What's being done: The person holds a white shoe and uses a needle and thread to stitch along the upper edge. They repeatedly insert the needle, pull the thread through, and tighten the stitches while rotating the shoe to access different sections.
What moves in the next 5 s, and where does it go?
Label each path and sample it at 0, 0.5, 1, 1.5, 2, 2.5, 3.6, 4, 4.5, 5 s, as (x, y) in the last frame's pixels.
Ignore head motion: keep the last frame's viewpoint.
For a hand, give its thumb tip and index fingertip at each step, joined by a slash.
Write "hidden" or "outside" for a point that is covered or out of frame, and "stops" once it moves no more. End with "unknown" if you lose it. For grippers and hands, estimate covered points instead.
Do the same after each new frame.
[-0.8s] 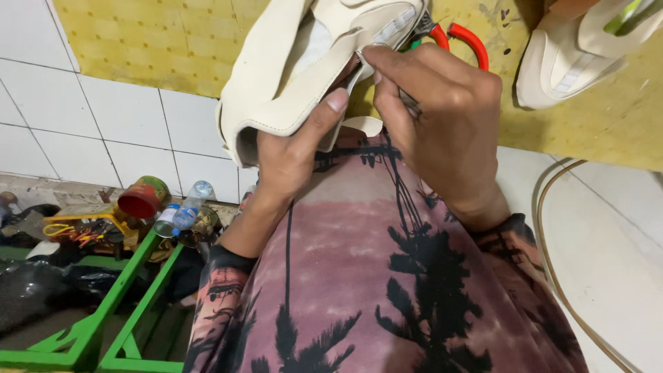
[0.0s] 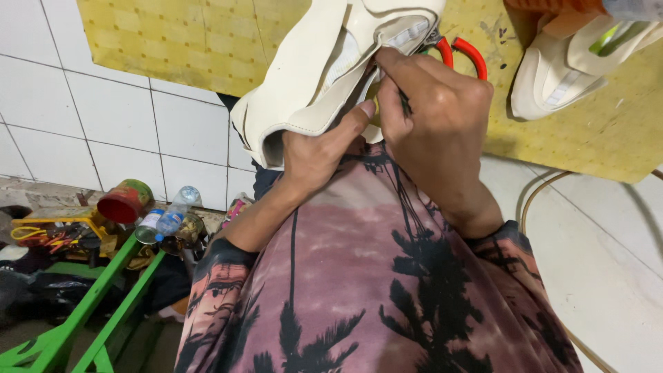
white shoe upper: (326, 68) (325, 64) (330, 69) (326, 65) (327, 73) (332, 62) (335, 48) (336, 39) (336, 43) (345, 38)
sewing needle with thread: hidden hidden (389, 78) (387, 79) (385, 87) (390, 76) (434, 63) (424, 59) (411, 54) (399, 49)
left hand: (366, 108)/(356, 79) (363, 95)/(355, 64) (331, 114)/(335, 97) (348, 104)/(340, 80) (373, 97)/(348, 71) (371, 87)/(364, 70) (345, 78)/(361, 57) (339, 70)/(357, 51) (305, 77)/(318, 47) (375, 74)/(370, 46)
right hand: (394, 75)/(377, 62) (399, 78)/(381, 70) (406, 90)/(390, 84) (403, 94)/(396, 89) (400, 98)/(399, 102) (405, 84)/(402, 86) (427, 85)/(421, 77) (412, 57)/(411, 53) (497, 83)/(502, 72) (407, 54)/(412, 49)

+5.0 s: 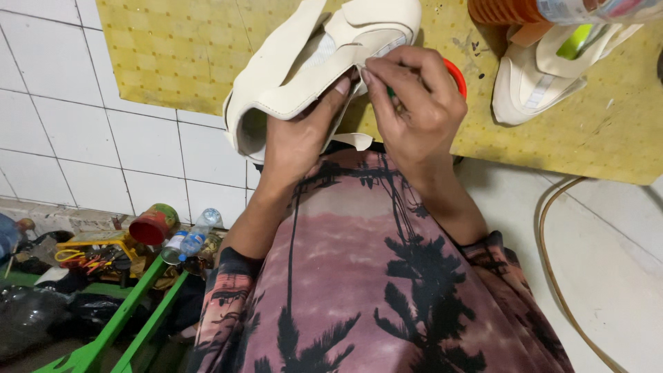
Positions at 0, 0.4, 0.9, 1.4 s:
left hand: (344, 90)/(340, 68) (353, 84)/(349, 57) (346, 90)/(341, 67) (341, 81)/(342, 62)
right hand: (369, 71)/(371, 66) (379, 70)/(379, 72) stops

